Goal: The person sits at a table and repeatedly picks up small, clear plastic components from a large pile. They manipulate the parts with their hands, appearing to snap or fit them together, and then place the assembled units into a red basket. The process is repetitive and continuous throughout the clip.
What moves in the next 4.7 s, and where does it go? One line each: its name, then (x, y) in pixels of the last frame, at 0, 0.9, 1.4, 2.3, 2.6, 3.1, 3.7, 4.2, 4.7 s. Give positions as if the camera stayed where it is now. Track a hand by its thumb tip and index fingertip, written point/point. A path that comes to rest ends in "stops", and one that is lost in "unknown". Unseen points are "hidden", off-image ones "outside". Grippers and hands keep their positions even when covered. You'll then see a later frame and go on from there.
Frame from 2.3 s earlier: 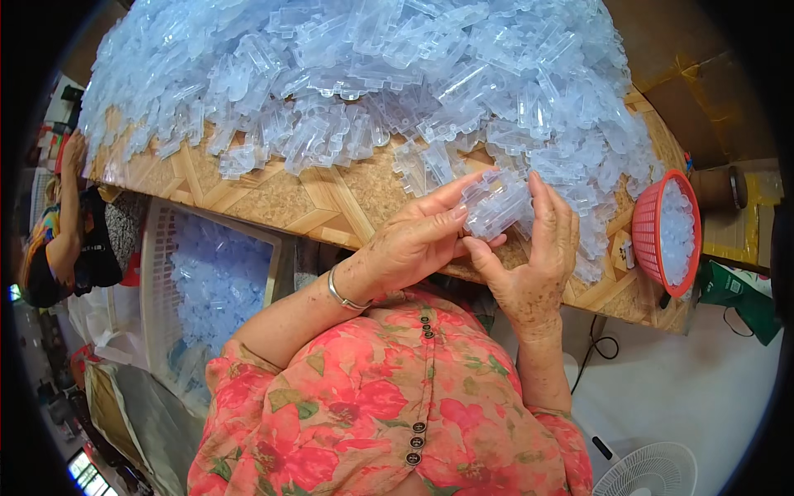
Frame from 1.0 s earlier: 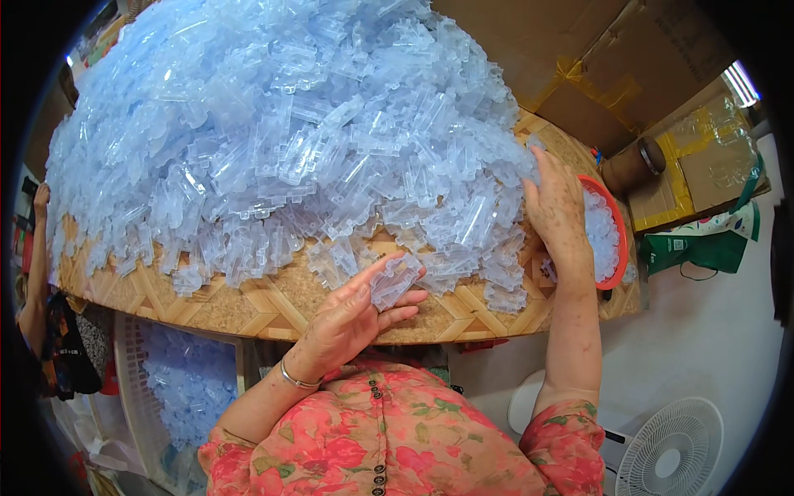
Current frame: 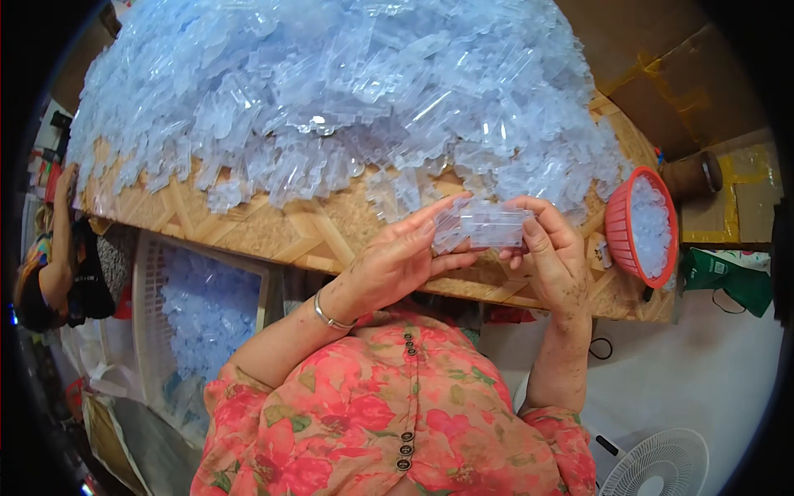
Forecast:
clear plastic shell half: (457, 224) (461, 227) (469, 229) (454, 230) (439, 238) (414, 264) (405, 262) (424, 280) (427, 281)
clear plastic shell half: hidden hidden hidden (530, 208) (521, 218) (487, 240) (466, 257) (436, 282) (434, 284)
left hand: (431, 219)/(464, 196) (437, 221)/(469, 203) (454, 225)/(485, 208) (435, 227)/(466, 187) (417, 241)/(452, 184) (384, 275)/(426, 214) (381, 272)/(415, 220) (391, 285)/(432, 244) (399, 302)/(425, 236)
right hand: (526, 216)/(505, 204) (579, 112)/(583, 89) (552, 71)/(558, 75) (548, 191)/(546, 170) (547, 207)/(549, 171) (481, 246)/(493, 197) (478, 270)/(468, 233) (448, 293)/(443, 282) (416, 314)/(465, 255)

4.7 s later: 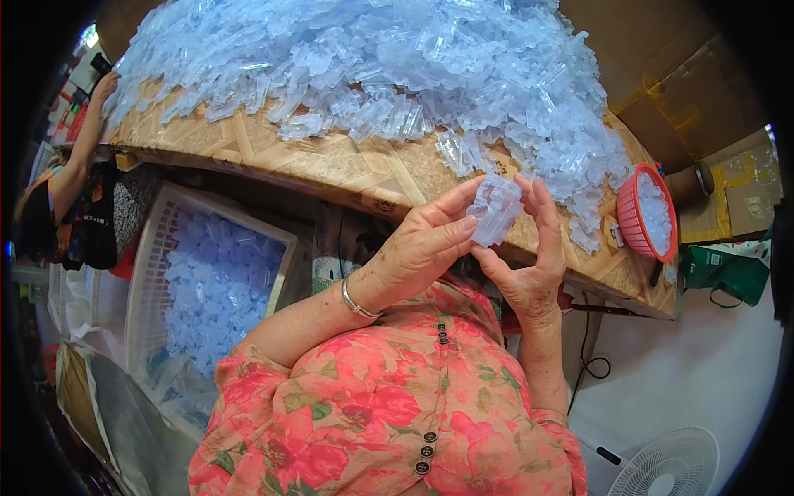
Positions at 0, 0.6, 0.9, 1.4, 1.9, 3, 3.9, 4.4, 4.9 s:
clear plastic shell half: (493, 210) (502, 221) (500, 222) (497, 226) (497, 229) (503, 217) (485, 186) (487, 193) (493, 202)
clear plastic shell half: (499, 212) (505, 222) (504, 223) (501, 227) (501, 230) (506, 218) (486, 188) (490, 194) (496, 203)
left hand: (473, 217)/(489, 178) (484, 227)/(499, 186) (480, 225)/(496, 189) (478, 227)/(497, 196) (480, 230)/(501, 198) (493, 244)/(503, 193) (485, 212)/(484, 185) (472, 210)/(474, 184) (481, 213)/(485, 189)
right hand: (475, 247)/(528, 184) (478, 247)/(528, 189) (474, 246)/(528, 193) (475, 248)/(523, 198) (480, 254)/(525, 200) (492, 238)/(531, 188) (690, 159)/(696, 133) (505, 190)/(505, 166) (504, 219)/(506, 195)

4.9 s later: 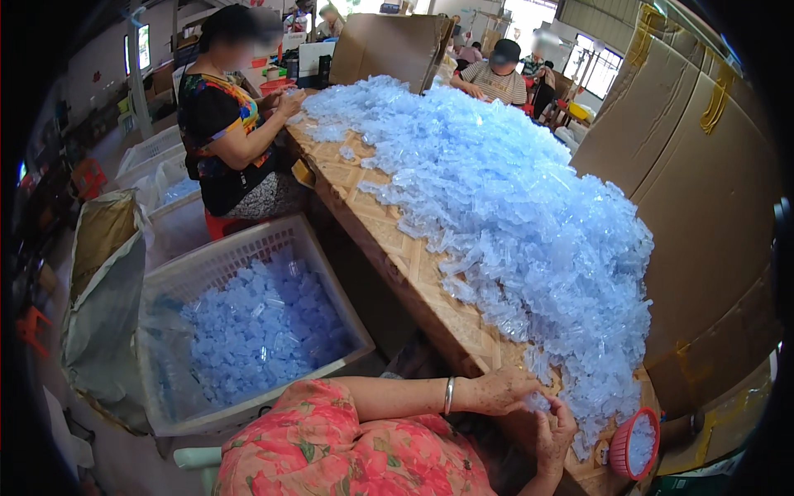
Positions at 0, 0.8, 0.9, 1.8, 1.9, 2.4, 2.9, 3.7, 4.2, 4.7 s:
clear plastic shell half: (536, 402) (522, 385) (520, 387) (515, 383) (514, 378) (518, 387) (534, 401) (544, 400) (539, 392) (533, 400)
clear plastic shell half: (537, 403) (521, 387) (520, 388) (516, 384) (515, 380) (518, 388) (534, 402) (544, 401) (539, 393) (533, 401)
small clear plastic insert: hidden hidden hidden hidden hidden hidden hidden (644, 439) (579, 428) (542, 418)
left hand: (524, 406)/(536, 392) (511, 393)/(524, 380) (508, 391)/(523, 377) (501, 389)/(515, 371) (501, 388)/(515, 370) (508, 392)/(528, 380) (524, 405)/(543, 397) (535, 406)/(546, 393) (531, 398)/(540, 387) (522, 404)/(537, 390)
right hand: (537, 415)/(546, 400) (703, 268)/(731, 236) (737, 309)/(760, 292) outside/(401, 413) outside/(404, 416) outside (584, 412)/(598, 395) (642, 440)/(645, 440) (575, 430)/(582, 422) (542, 425)/(550, 417)

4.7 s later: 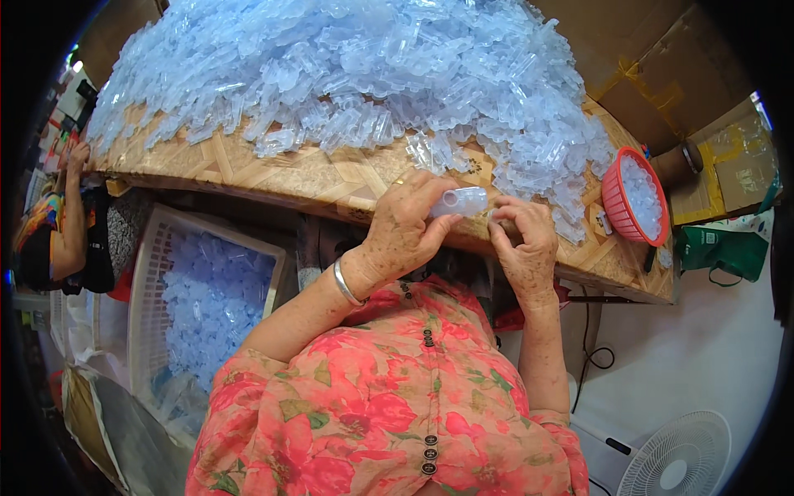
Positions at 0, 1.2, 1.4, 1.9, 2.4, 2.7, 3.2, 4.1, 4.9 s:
clear plastic shell half: (460, 202) (466, 203) (465, 200) (476, 210) (486, 209) (487, 210) (488, 209) hidden hidden
clear plastic shell half: (462, 203) (467, 204) (467, 201) (477, 211) (487, 210) (488, 211) (489, 211) hidden hidden
small clear plastic insert: (493, 215) (458, 199) (457, 196) (478, 202) (489, 194) (491, 193) (492, 193) hidden hidden
left hand: (450, 215)/(456, 188) (452, 215)/(460, 189) (450, 213)/(458, 187) (464, 219)/(476, 194) (485, 194)/(483, 193) (488, 190)/(488, 194) (488, 189)/(487, 193) (220, 273)/(213, 227) (470, 198)/(467, 164)
right hand: (498, 223)/(502, 209) (462, 206)/(466, 188) (460, 204)/(465, 189) (481, 206)/(486, 199) (486, 191)/(491, 201) (491, 188)/(490, 202) (490, 186)/(490, 198) (463, 194)/(470, 180) (459, 207)/(469, 199)

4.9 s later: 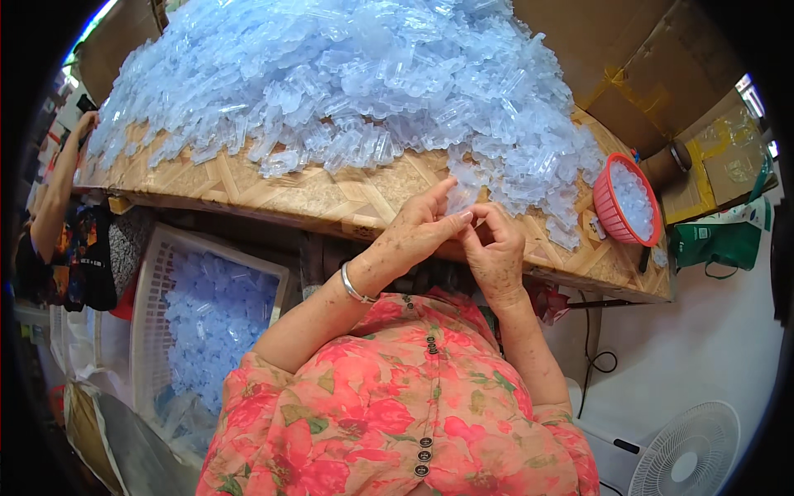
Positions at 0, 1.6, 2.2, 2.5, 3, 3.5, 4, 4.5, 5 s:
clear plastic shell half: (462, 198) (449, 195) (474, 209) (470, 208) (476, 208) (476, 212) (502, 203) (473, 196) (462, 199)
clear plastic shell half: hidden hidden (563, 211) (567, 200) (525, 208) (497, 209) (519, 199) hidden hidden
left hand: (468, 213)/(463, 180) (423, 174)/(455, 179) (452, 188)/(487, 184) (445, 188)/(480, 186) (453, 194)/(483, 182) (452, 198)/(480, 183) (488, 189)/(511, 178) (455, 179)/(480, 171) (443, 185)/(470, 176)
right hand: (457, 222)/(467, 213) outside/(452, 483) (556, 220)/(572, 209) (565, 216)/(580, 205) (525, 225)/(541, 212) (482, 245)/(480, 232) (512, 208)/(526, 184) (570, 153)/(572, 137) (556, 130)/(559, 114)

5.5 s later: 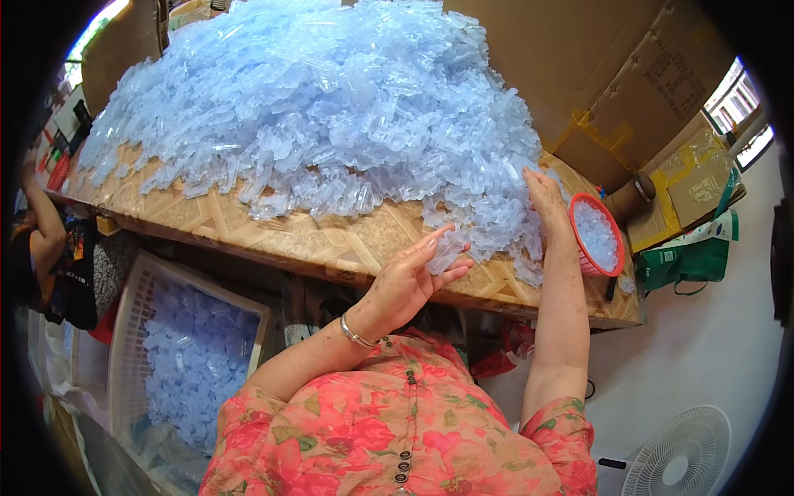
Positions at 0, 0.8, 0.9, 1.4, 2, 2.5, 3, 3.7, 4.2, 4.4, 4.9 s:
clear plastic shell half: (447, 250) (439, 244) (433, 242) (429, 241) (432, 239) (436, 247) (439, 245) (439, 238) (436, 243) (436, 244) (440, 250)
clear plastic shell half: hidden (488, 220) (504, 212) hidden hidden hidden hidden hidden hidden hidden hidden
clear plastic shell half: hidden hidden hidden hidden (538, 167) (466, 229) (486, 228) hidden hidden hidden hidden
clear plastic shell half: hidden hidden hidden hidden hidden hidden hidden (518, 149) (535, 170) (521, 218) (476, 268)
left hand: (430, 239)/(454, 230) (422, 238)/(439, 217) (417, 236)/(435, 215) (408, 228)/(437, 215) (413, 226)/(438, 214) (420, 241)/(438, 216) (422, 239)/(439, 217) (425, 226)/(445, 217) (421, 230)/(441, 219) (421, 235)/(441, 220) (427, 246)/(444, 224)
right hand: (521, 171)/(521, 178) (505, 225)/(504, 219) (520, 208)/(519, 205) (534, 167)/(542, 156) (548, 159)/(551, 155) (478, 245)/(493, 235) (503, 219)/(507, 206) (508, 152)/(522, 144) (526, 172)/(540, 161) (504, 214)/(523, 200) (485, 274)/(490, 252)

